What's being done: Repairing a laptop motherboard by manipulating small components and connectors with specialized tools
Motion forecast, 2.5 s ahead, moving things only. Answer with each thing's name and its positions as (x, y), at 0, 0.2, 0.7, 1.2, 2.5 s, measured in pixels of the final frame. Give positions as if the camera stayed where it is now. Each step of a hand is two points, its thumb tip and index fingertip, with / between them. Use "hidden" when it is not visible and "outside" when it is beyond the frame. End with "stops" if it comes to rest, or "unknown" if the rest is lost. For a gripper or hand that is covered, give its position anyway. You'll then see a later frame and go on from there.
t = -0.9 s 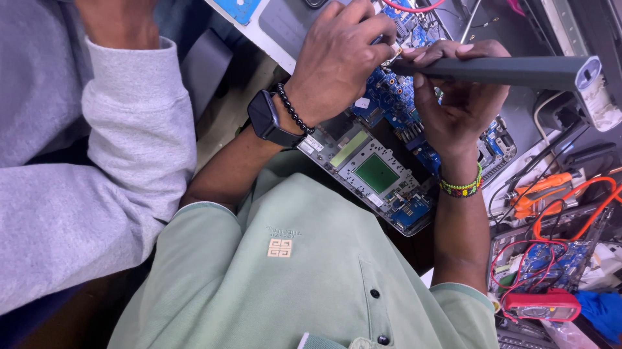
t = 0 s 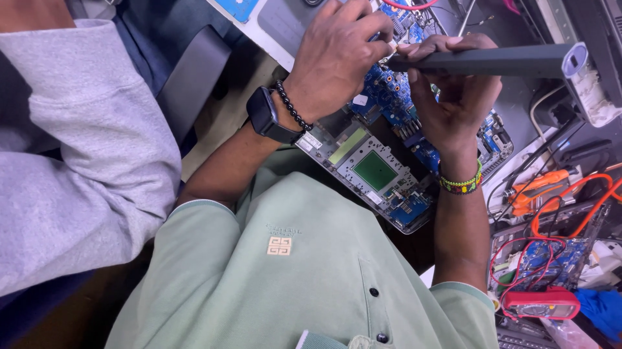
dark grey electric screwdriver: (491, 61) (535, 73) (550, 190) (554, 196) (507, 203)
left hand: (383, 41)/(382, 52) (368, 40)/(382, 51) (375, 38)/(393, 44) (355, 47)/(391, 42) (399, 325)/(443, 336)
right hand: (414, 68)/(451, 48) (444, 82)/(505, 51) (506, 176)/(582, 179) (491, 178)/(553, 177) (484, 212)/(520, 182)

